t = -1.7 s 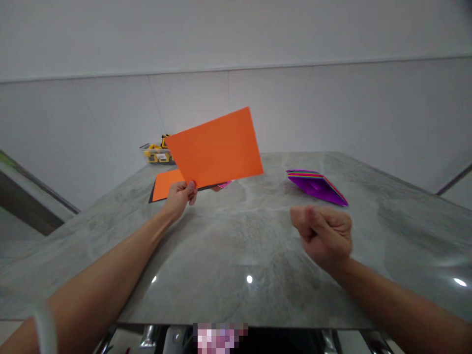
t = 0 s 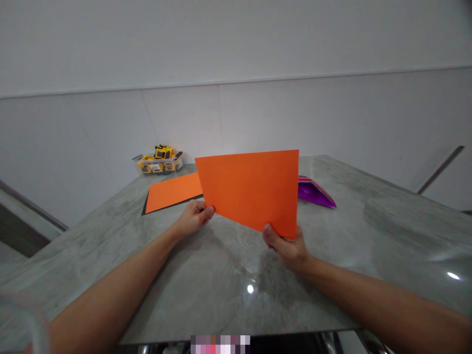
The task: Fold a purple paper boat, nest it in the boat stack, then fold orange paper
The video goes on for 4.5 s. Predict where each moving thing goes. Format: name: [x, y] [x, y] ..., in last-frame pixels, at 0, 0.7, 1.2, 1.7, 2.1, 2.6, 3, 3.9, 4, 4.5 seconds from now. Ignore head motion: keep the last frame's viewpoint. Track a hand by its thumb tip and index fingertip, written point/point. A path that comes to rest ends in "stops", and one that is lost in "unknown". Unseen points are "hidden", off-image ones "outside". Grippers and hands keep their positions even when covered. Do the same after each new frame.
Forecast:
orange paper sheet: [251, 190] [239, 170] [207, 198] [214, 191] [225, 187] [231, 184] [233, 185] [242, 203] [235, 199] [270, 204]
left hand: [217, 208]/[204, 224] [218, 207]/[220, 227] [245, 232]/[237, 258] [242, 228]/[226, 252] [228, 214]/[213, 239] [211, 200]/[197, 222] [195, 190]/[184, 213] [207, 196]/[210, 205] [208, 200]/[208, 208] [244, 236]/[244, 262]
right hand: [265, 226]/[275, 246] [274, 207]/[269, 237] [243, 232]/[244, 259] [244, 231]/[259, 259] [245, 226]/[264, 253] [248, 224]/[265, 250] [251, 223]/[270, 250] [259, 223]/[276, 249] [260, 222]/[276, 247] [244, 241]/[250, 267]

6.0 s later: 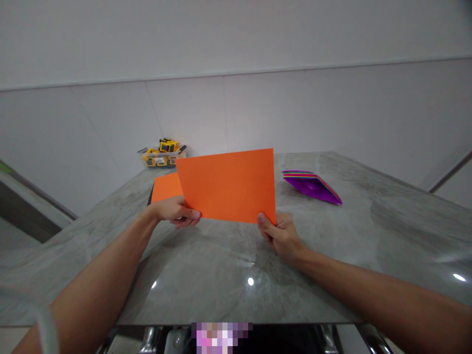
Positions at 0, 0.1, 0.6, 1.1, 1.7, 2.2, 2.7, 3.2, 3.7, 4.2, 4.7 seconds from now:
orange paper sheet: [229, 186] [229, 184] [237, 178] [243, 200] [241, 188] [235, 223] [241, 229] [256, 271] [250, 270] stops
left hand: [202, 217]/[194, 226] [199, 215]/[190, 224] [220, 216]/[214, 232] [213, 198]/[219, 197] [218, 196]/[219, 193] [220, 200]/[222, 193] [228, 219]/[234, 204] [217, 201]/[228, 214] [237, 221]/[229, 233] [235, 222]/[224, 233] [234, 222]/[224, 232]
right hand: [258, 215]/[271, 242] [259, 213]/[273, 242] [251, 220]/[252, 238] [256, 213]/[270, 239] [263, 205]/[259, 211] [262, 205]/[258, 190] [261, 205]/[256, 203] [253, 224]/[246, 233] [240, 223]/[238, 222] [239, 228]/[240, 219] [240, 229]/[241, 221]

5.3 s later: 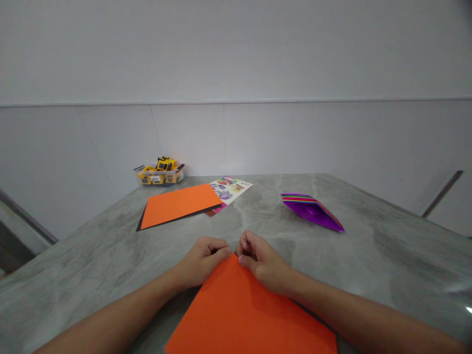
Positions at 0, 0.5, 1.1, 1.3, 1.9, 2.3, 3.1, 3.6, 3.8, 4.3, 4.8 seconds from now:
orange paper sheet: [245, 316] [241, 312] [237, 308] [236, 307] [231, 304] [223, 296] [210, 287] [206, 284] [202, 283] [199, 281] [196, 274]
left hand: [230, 251]/[218, 264] [227, 247]/[216, 260] [224, 241]/[211, 253] [223, 241]/[210, 252] [218, 235]/[206, 247] [212, 229]/[199, 240] [198, 218]/[186, 228] [194, 214]/[181, 223] [192, 213]/[179, 221] unknown
right hand: [240, 264]/[245, 253] [238, 263]/[249, 252] [241, 261]/[253, 251] [241, 261]/[253, 250] [242, 259]/[255, 250] [244, 258]/[257, 249] [247, 256]/[260, 246] [248, 255]/[262, 245] [247, 253]/[262, 244] [247, 251]/[265, 244] [252, 245]/[267, 241]

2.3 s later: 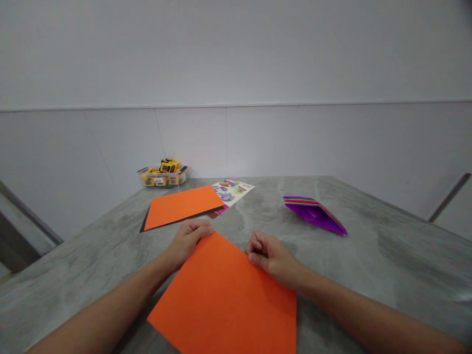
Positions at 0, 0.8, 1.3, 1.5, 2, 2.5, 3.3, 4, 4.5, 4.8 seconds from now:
orange paper sheet: [226, 298] [212, 288] [209, 286] [205, 284] [202, 282] [199, 275] [205, 278] [219, 292] [227, 270] [224, 278]
left hand: [215, 231]/[202, 241] [201, 219]/[190, 229] [197, 216]/[185, 224] [195, 214]/[183, 222] unknown
right hand: [247, 260]/[260, 251] [250, 257]/[263, 248] [250, 257]/[265, 247] [249, 255]/[265, 246] [250, 253]/[267, 246] [254, 247]/[270, 243] [258, 244]/[273, 241] [241, 273]/[247, 287] [245, 267]/[251, 281] [257, 297]/[254, 306]

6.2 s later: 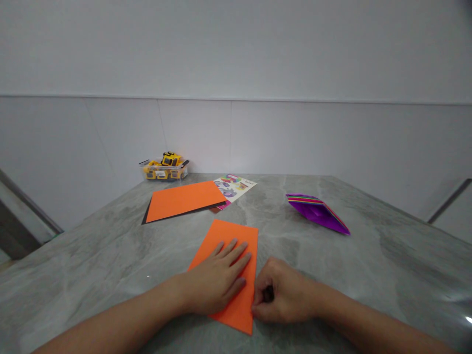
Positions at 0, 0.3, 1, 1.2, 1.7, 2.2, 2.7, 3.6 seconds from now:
right hand: [260, 310]/[262, 319] [259, 305]/[262, 313] [259, 275]/[264, 282] [259, 263]/[264, 270] [258, 278]/[264, 286] [260, 265]/[266, 271] [262, 255]/[267, 261] [270, 234]/[265, 236]

